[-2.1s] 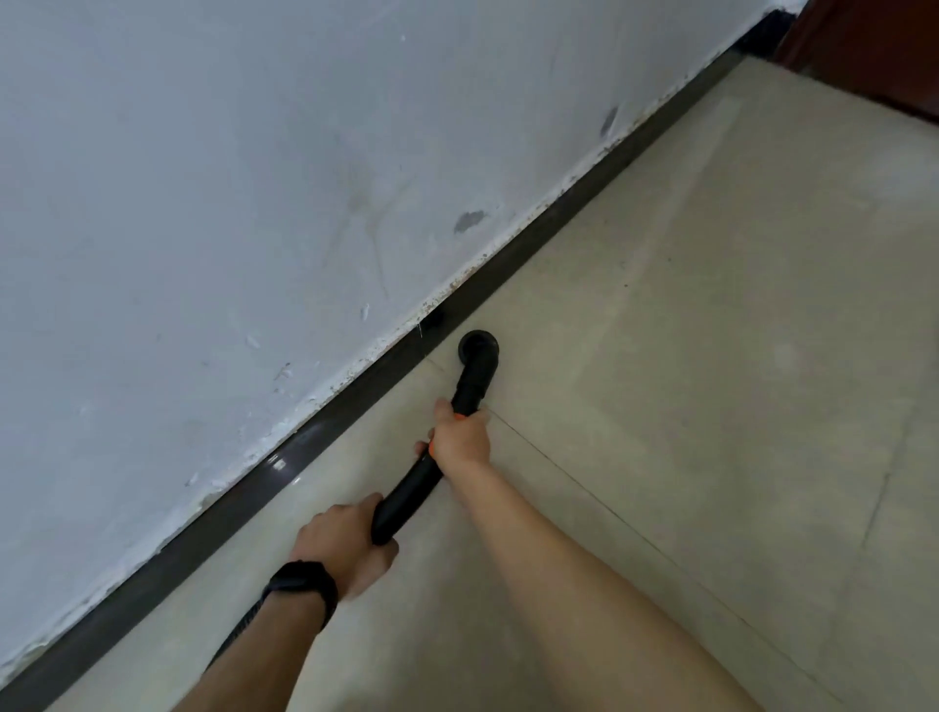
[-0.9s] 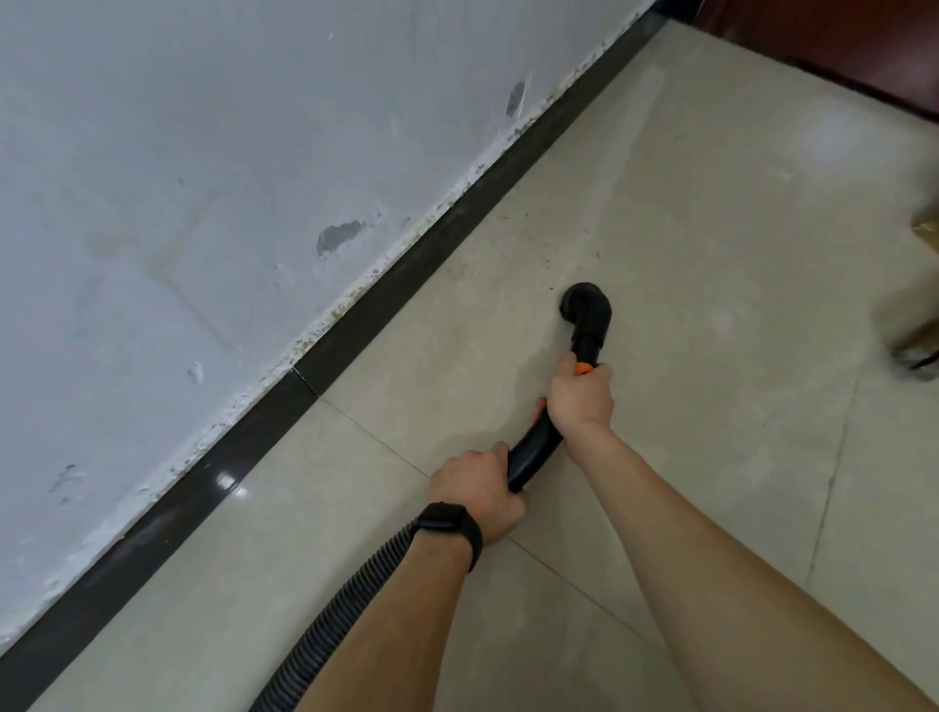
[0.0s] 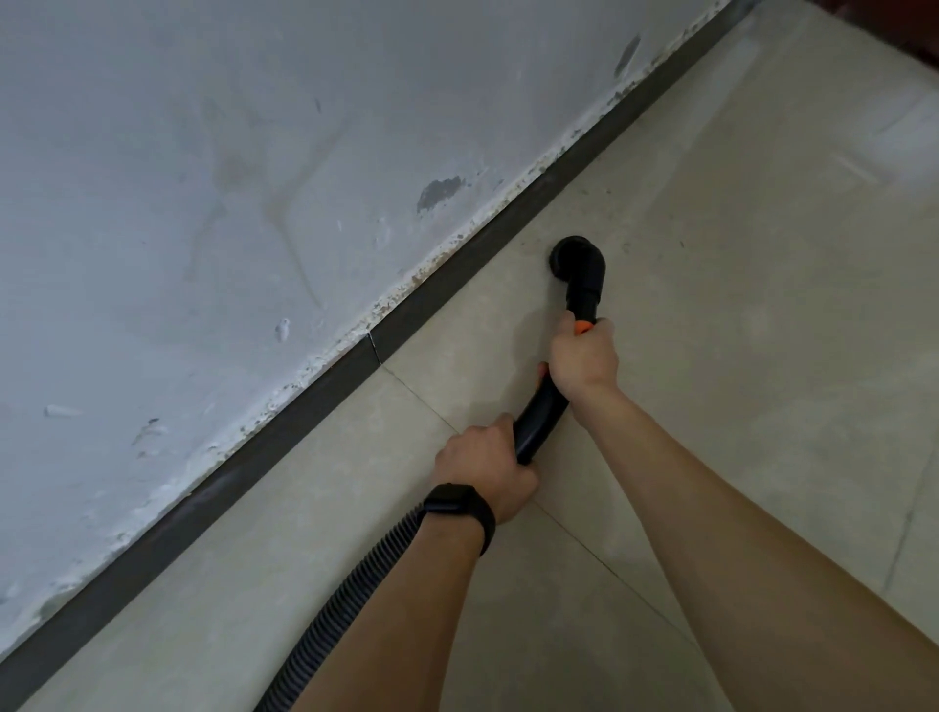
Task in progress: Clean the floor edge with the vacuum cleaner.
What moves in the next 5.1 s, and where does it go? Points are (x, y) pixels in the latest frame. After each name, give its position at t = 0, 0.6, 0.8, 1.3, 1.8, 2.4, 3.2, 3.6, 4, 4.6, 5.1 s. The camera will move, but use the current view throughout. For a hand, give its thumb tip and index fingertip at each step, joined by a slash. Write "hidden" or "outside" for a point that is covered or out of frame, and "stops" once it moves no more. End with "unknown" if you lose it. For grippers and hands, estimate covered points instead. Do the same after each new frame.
black vacuum hose wand with orange collar and round brush: (582, 327) (546, 309) (531, 311) (461, 384) (421, 474) (687, 457) (680, 337) (646, 311) (613, 296) (567, 280) (531, 308)
left hand: (526, 457)/(514, 439) (497, 442)/(484, 425) (478, 443)/(467, 430) (400, 534)/(390, 518) (331, 645)/(323, 624) (573, 564)/(563, 536) (607, 454)/(593, 436) (585, 430)/(572, 414) (558, 417)/(544, 404) (517, 402)/(505, 392) (482, 435)/(472, 425)
right hand: (570, 312)/(571, 328) (534, 296)/(538, 312) (522, 298)/(526, 315) (446, 364)/(453, 381) (406, 455)/(420, 468) (666, 430)/(656, 447) (666, 322)/(665, 339) (634, 298)/(635, 315) (600, 284)/(601, 299) (554, 268)/(556, 283) (518, 292)/(522, 307)

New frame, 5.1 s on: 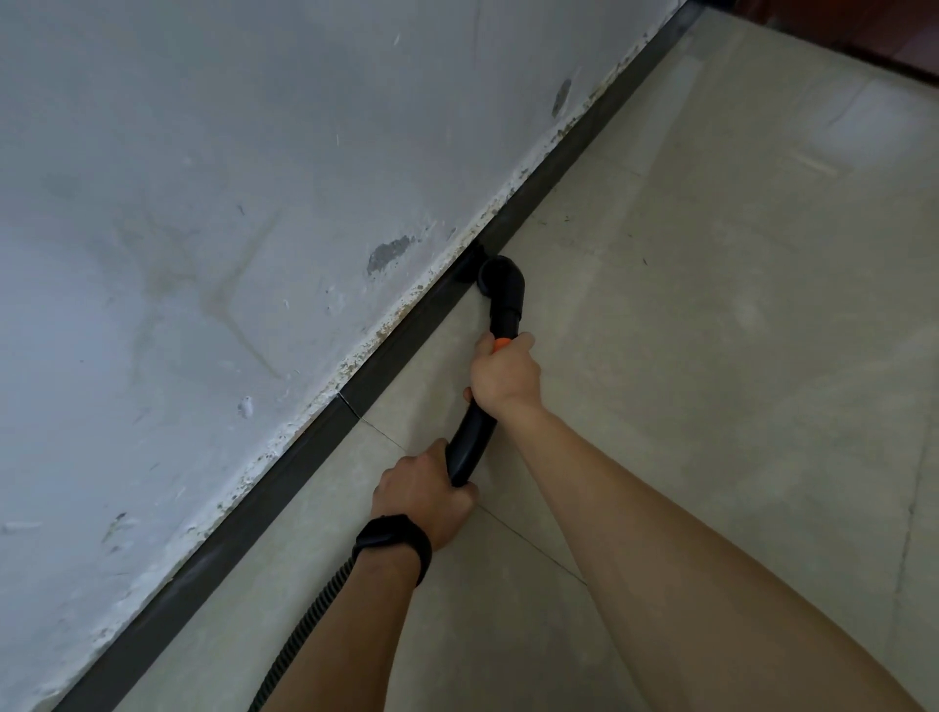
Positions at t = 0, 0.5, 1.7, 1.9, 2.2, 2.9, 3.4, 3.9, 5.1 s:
black vacuum hose wand with orange collar and round brush: (500, 345) (433, 455) hidden hidden hidden hidden hidden hidden hidden
left hand: (466, 478)/(455, 469) (411, 638)/(402, 613) unknown
right hand: (486, 332)/(493, 345) (413, 441)/(427, 451) unknown

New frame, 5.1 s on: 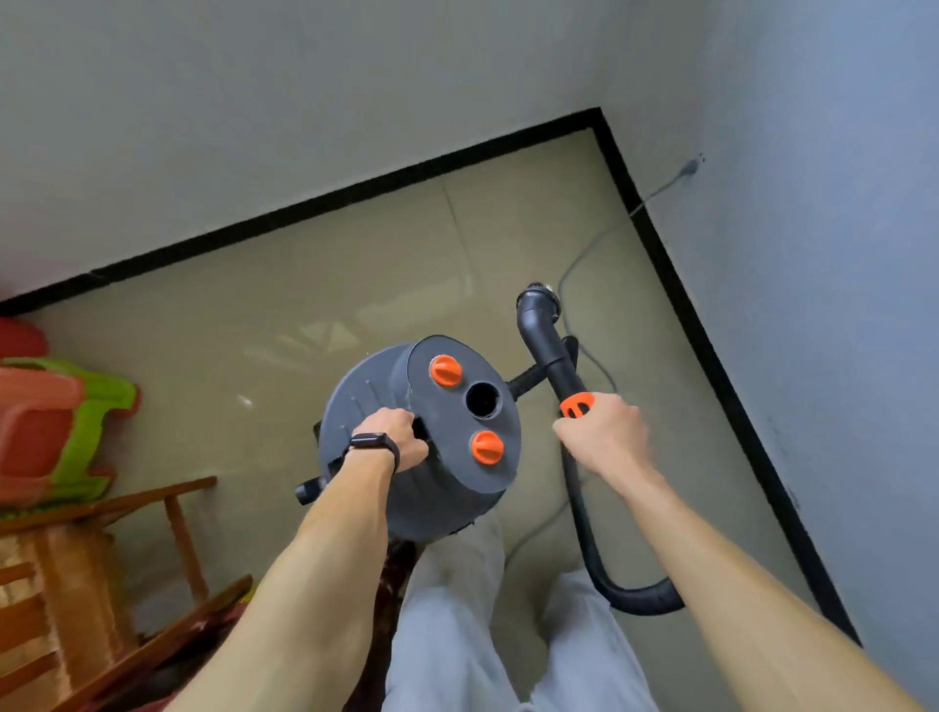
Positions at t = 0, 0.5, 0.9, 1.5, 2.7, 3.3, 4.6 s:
black vacuum hose wand with orange collar and round brush: (577, 405) outside outside outside outside outside outside
grey vacuum canister with orange knobs: (418, 437) (527, 455) (618, 524) (634, 565) (653, 497) stops
left hand: (416, 444)/(414, 438) (617, 552)/(606, 538) (758, 649)/(746, 634) (794, 704)/(790, 695) outside outside outside
right hand: (573, 430)/(578, 430) (938, 640)/outside outside outside outside outside outside

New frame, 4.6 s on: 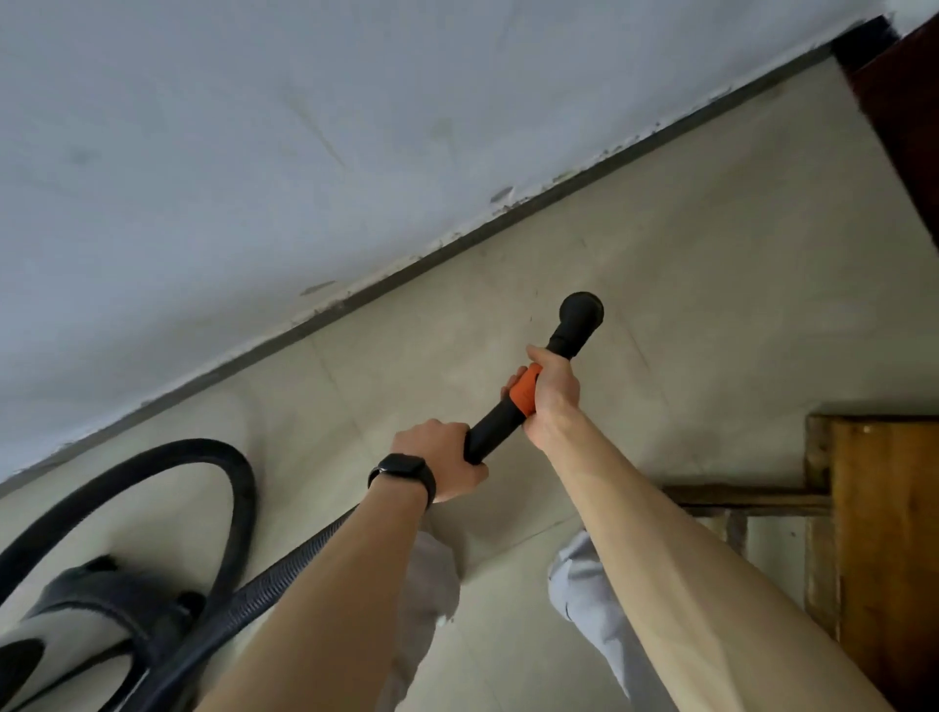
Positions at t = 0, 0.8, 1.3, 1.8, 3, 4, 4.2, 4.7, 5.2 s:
black vacuum hose wand with orange collar and round brush: (525, 388) (484, 391) (466, 373) (460, 334) (483, 416) (578, 430) (576, 419) (504, 379) (501, 354)
left hand: (483, 461)/(471, 452) (450, 424)/(441, 417) (441, 414)/(433, 407) (445, 383)/(438, 373) (446, 444)/(444, 437) (525, 433)/(524, 425) (525, 423)/(524, 415) (467, 411)/(463, 409) (464, 398)/(457, 395)
right hand: (519, 355)/(521, 363) (479, 369)/(481, 367) (457, 352)/(461, 353) (451, 314)/(455, 322) (488, 394)/(487, 397) (589, 410)/(585, 418) (587, 399)/(585, 406) (507, 357)/(510, 359) (489, 338)/(503, 341)

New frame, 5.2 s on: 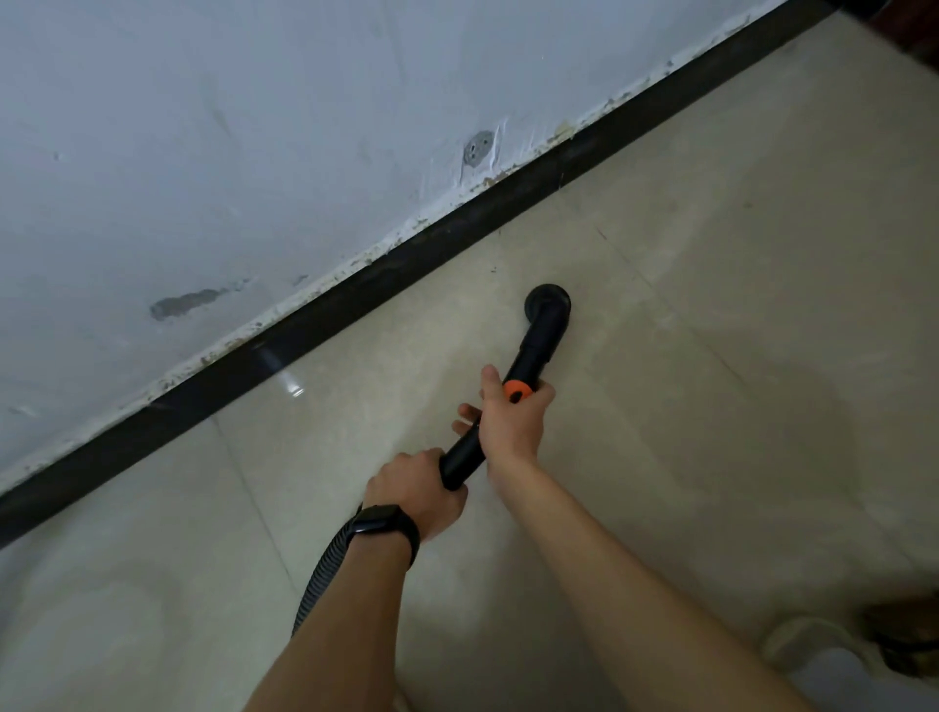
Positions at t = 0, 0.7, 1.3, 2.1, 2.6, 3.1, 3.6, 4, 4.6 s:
black vacuum hose wand with orange collar and round brush: (514, 393) (463, 342) (427, 381) (523, 347) (468, 332) (416, 367) (593, 366) (601, 324) (570, 249)
left hand: (459, 479)/(448, 477) (418, 452)/(407, 425) (390, 494)/(374, 466) (460, 441)/(453, 409) (419, 438)/(409, 409) (376, 481)/(363, 456) (496, 449)/(501, 418) (516, 411)/(515, 385) (515, 354)/(506, 327)
right hand: (489, 367)/(513, 374) (434, 336)/(452, 338) (401, 367)/(422, 375) (495, 337)/(517, 339) (441, 325)/(457, 329) (387, 354)/(411, 364) (571, 345)/(584, 360) (571, 315)/(584, 323) (535, 257)/(545, 258)

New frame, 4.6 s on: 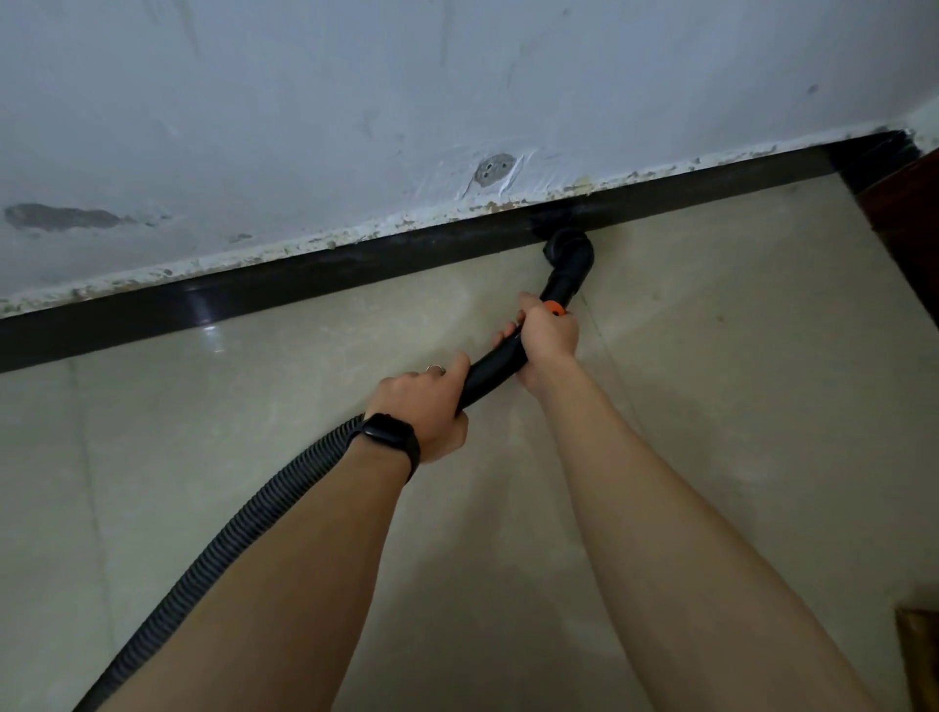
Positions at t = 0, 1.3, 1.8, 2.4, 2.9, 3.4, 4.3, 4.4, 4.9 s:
black vacuum hose wand with orange collar and round brush: (552, 310) (411, 406) (527, 406) (388, 363) (566, 321) (773, 369) (514, 321) (477, 332) (389, 352)
left hand: (461, 400)/(460, 368) (296, 532)/(292, 500) (404, 485)/(409, 451) (278, 483)/(271, 458) (474, 431)/(459, 403) (682, 447)/(672, 425) (416, 431)/(403, 408) (373, 447)/(360, 422) (276, 496)/(261, 468)
right hand: (513, 303)/(522, 306) (389, 392)/(409, 402) (493, 380)/(501, 394) (352, 351)/(379, 361) (531, 304)/(539, 325) (737, 347)/(720, 368) (485, 308)/(499, 324) (449, 318)/(464, 335) (359, 337)/(383, 356)

